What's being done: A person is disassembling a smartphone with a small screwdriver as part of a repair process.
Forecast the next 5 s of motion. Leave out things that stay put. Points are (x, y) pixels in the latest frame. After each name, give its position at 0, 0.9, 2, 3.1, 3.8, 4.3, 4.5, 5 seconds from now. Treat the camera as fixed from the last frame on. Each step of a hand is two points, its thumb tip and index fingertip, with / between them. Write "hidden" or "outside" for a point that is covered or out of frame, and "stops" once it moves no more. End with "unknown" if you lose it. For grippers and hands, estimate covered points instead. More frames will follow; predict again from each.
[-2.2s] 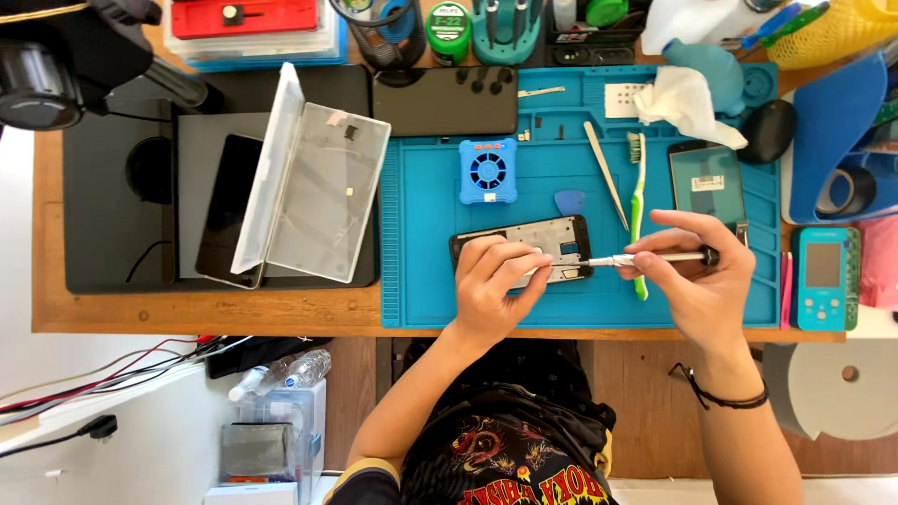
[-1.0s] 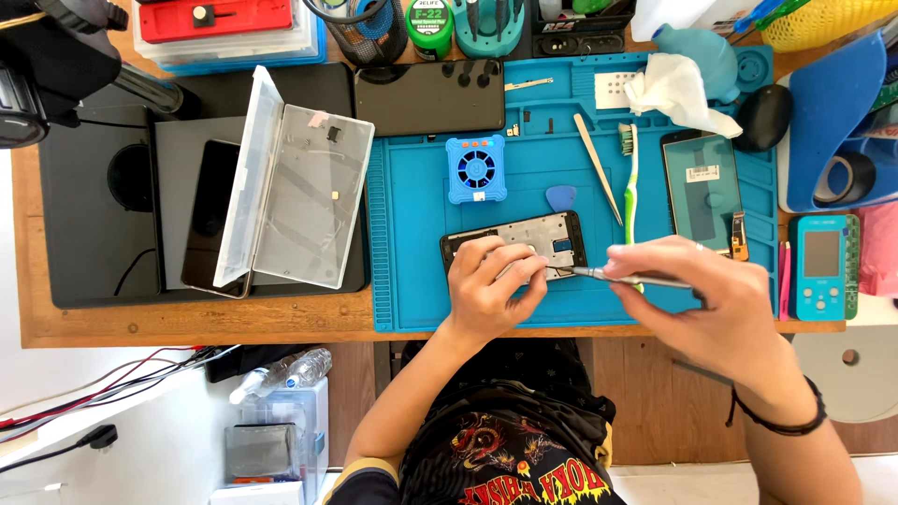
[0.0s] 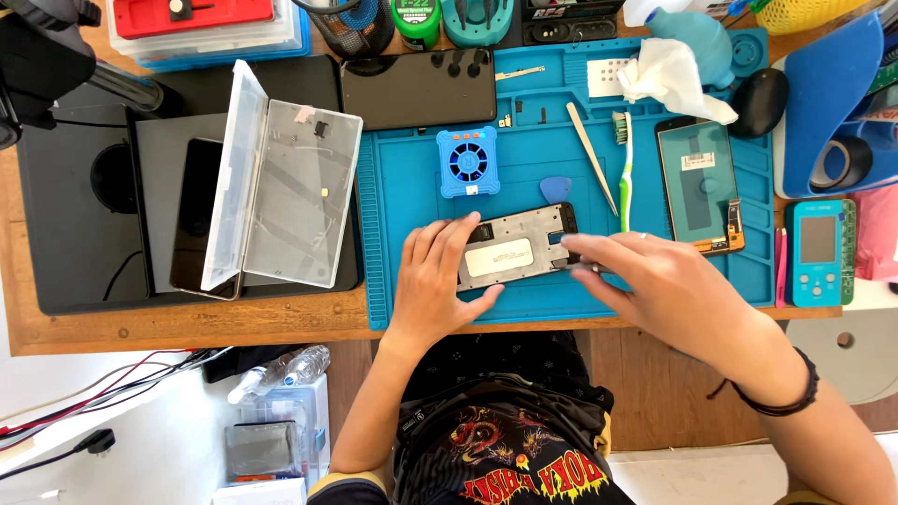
small silver precision screwdriver: (595, 267) hidden hidden (516, 242) (281, 250) (280, 244) (301, 213) (334, 192)
left hand: (501, 282)/(475, 219) (500, 281)/(478, 227) (501, 281)/(479, 228) (496, 289)/(474, 234) (496, 288)/(473, 235) (493, 295)/(474, 242) (455, 264)/(446, 243) (311, 233)/(292, 216)
right hand: (579, 276)/(568, 243) (555, 275)/(561, 234) (557, 278)/(557, 250) (509, 251)/(513, 235) (284, 259)/(268, 251) (285, 252)/(267, 244) (306, 219)/(284, 204) (339, 202)/(321, 169)

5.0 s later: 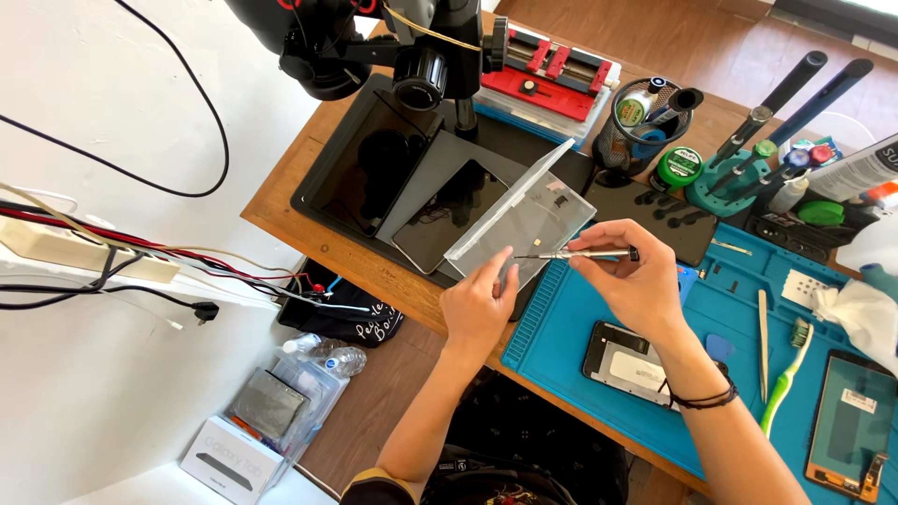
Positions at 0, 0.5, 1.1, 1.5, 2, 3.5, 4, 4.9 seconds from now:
small silver precision screwdriver: (577, 254) (569, 253) (570, 255) (607, 267) (610, 275) (800, 451) (785, 455) (783, 445)
left hand: (513, 269)/(511, 250) (501, 260)/(504, 253) (496, 260)/(500, 252) (510, 264)/(520, 272) (520, 260)/(536, 274) (643, 408)/(660, 337) stops
right hand: (573, 262)/(581, 235) (565, 260)/(575, 236) (564, 263)/(575, 238) (600, 273)/(621, 244) (599, 283)/(619, 257) (792, 456)/(783, 429) (769, 447)/(765, 433) (755, 449)/(750, 402)

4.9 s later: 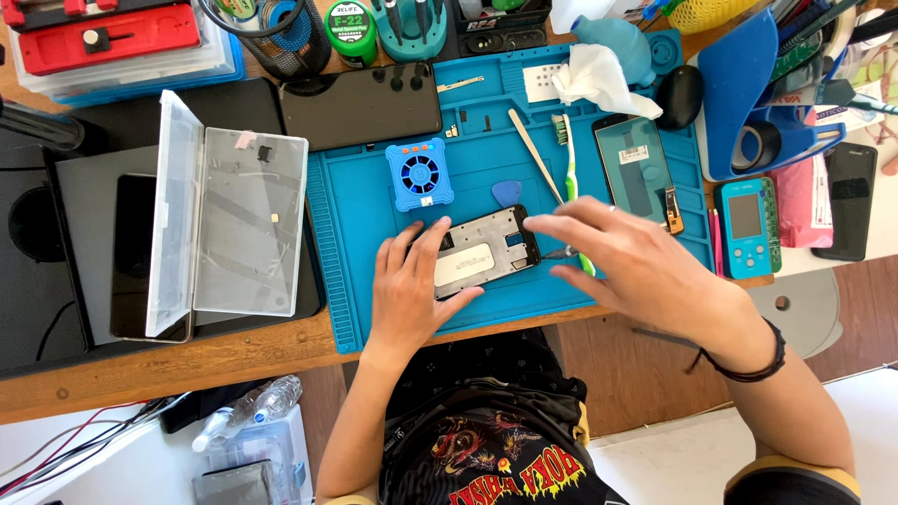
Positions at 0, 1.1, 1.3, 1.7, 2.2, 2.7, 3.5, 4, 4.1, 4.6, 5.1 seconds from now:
small silver precision screwdriver: (572, 251) (580, 246) (573, 255) (572, 258) (568, 239) (257, 276) (273, 258) (583, 206) (596, 215) (578, 212) (575, 210)
left hand: (480, 288)/(447, 222) (480, 286)/(446, 221) (479, 286)/(446, 221) (480, 284)/(446, 221) (480, 287)/(447, 226) (451, 307)/(423, 267) (460, 302)/(426, 259) (476, 292)/(448, 228) stops
right hand: (557, 269)/(530, 233) (557, 256)/(542, 220) (560, 263)/(541, 231) (558, 262)/(540, 231) (545, 246)/(544, 196) (259, 278)/(223, 270) (271, 260)/(240, 235) (567, 206)/(586, 161) (583, 213)/(603, 172) (568, 209)/(587, 178) (564, 209)/(583, 178)

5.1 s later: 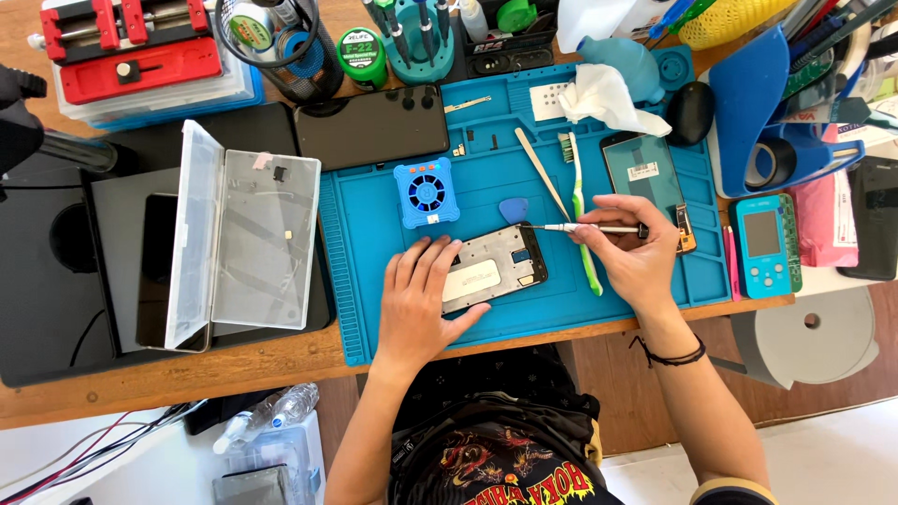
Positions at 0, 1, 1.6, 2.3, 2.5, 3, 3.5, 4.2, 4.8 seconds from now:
small silver precision screwdriver: (586, 227) (588, 231) (580, 223) (554, 224) (549, 222) (538, 218) (538, 217) hidden hidden
right hand: (576, 226)/(595, 196) (580, 231)/(599, 207) (565, 224)/(565, 200) (547, 228)/(530, 221) (533, 230)/(517, 221) (525, 220)/(510, 210) (532, 222)/(510, 203) (526, 206)/(536, 197) (527, 215)/(518, 191)

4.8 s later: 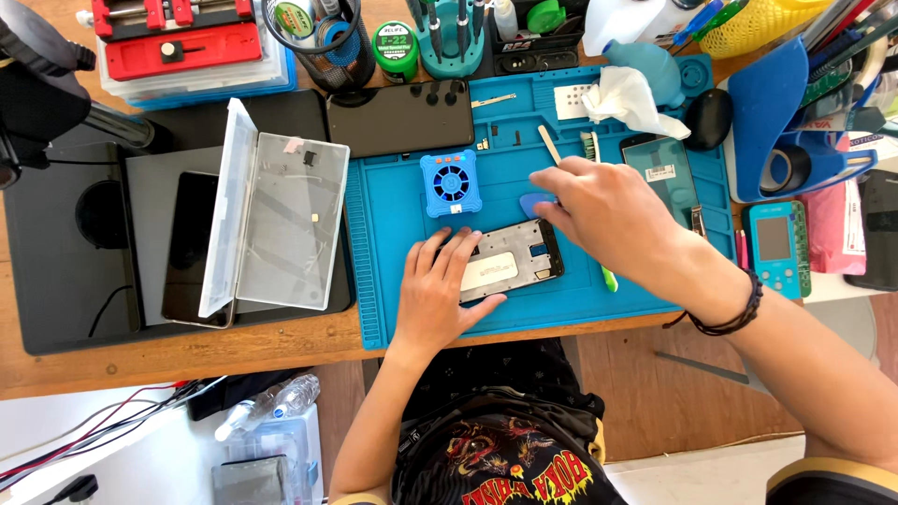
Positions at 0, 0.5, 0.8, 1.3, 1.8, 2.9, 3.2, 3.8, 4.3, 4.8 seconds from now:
small silver precision screwdriver: hidden hidden (513, 182) (298, 177) (296, 176) (618, 226) stops
left hand: (501, 292)/(479, 234) (501, 297)/(478, 235) (499, 301)/(474, 237) (496, 303)/(464, 251) (495, 304)/(464, 256) (505, 292)/(482, 235) stops
right hand: (545, 206)/(537, 183) (543, 207)/(526, 165) (504, 188)/(491, 150) (300, 182)/(276, 156) (296, 179)/(277, 148) (616, 213)/(637, 194) (615, 216)/(636, 197) (614, 220)/(637, 199) (617, 212)/(634, 199) (618, 213)/(637, 200)

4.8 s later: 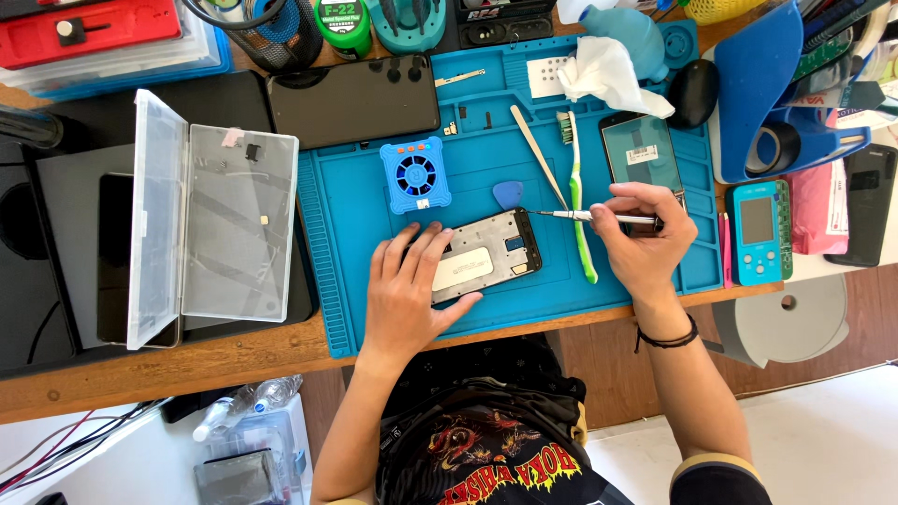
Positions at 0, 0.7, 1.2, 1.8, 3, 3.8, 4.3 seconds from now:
small silver precision screwdriver: (598, 216) (597, 216) (594, 220) (591, 220) (588, 218) (562, 201) hidden
left hand: (477, 290)/(450, 232) (478, 291)/(451, 233) (477, 292)/(452, 232) (515, 288)/(508, 227) (513, 279)/(513, 206) (513, 278)/(510, 206) (521, 280)/(509, 206)
right hand: (593, 199)/(614, 184) (592, 199)/(613, 188) (589, 204)/(607, 196) (588, 204)/(601, 196) (582, 203)/(594, 192) (544, 202)/(543, 188) (513, 192)/(544, 187)

